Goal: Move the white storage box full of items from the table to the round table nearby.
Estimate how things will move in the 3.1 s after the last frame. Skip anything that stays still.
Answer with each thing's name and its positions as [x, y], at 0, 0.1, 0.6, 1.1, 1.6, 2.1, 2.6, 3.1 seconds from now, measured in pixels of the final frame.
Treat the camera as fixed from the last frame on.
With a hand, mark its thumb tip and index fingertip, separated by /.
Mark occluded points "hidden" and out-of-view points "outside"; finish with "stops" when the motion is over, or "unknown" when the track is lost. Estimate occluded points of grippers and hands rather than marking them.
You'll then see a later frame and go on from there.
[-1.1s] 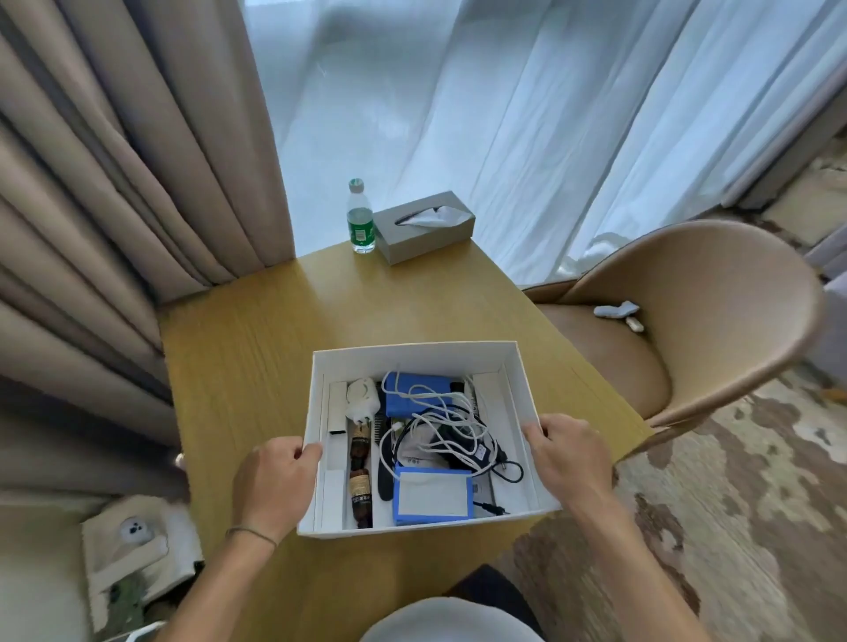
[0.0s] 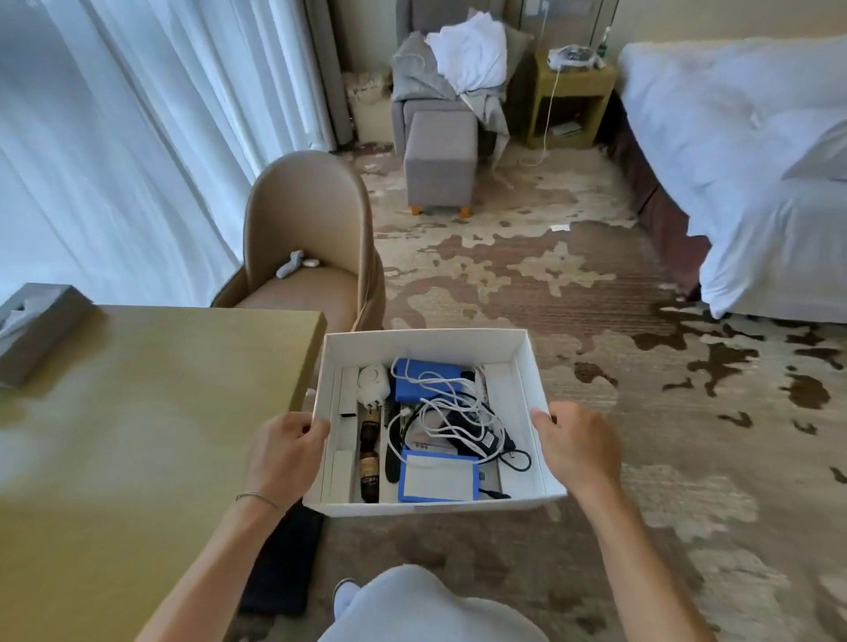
white storage box full of items: [433, 421] [485, 428] [759, 515] outside outside outside outside outside
left hand: [324, 420]/[306, 453] [374, 419]/[359, 453] [618, 446]/[602, 472] outside outside outside outside outside
right hand: [538, 413]/[559, 442] [592, 428]/[620, 462] outside outside outside unknown

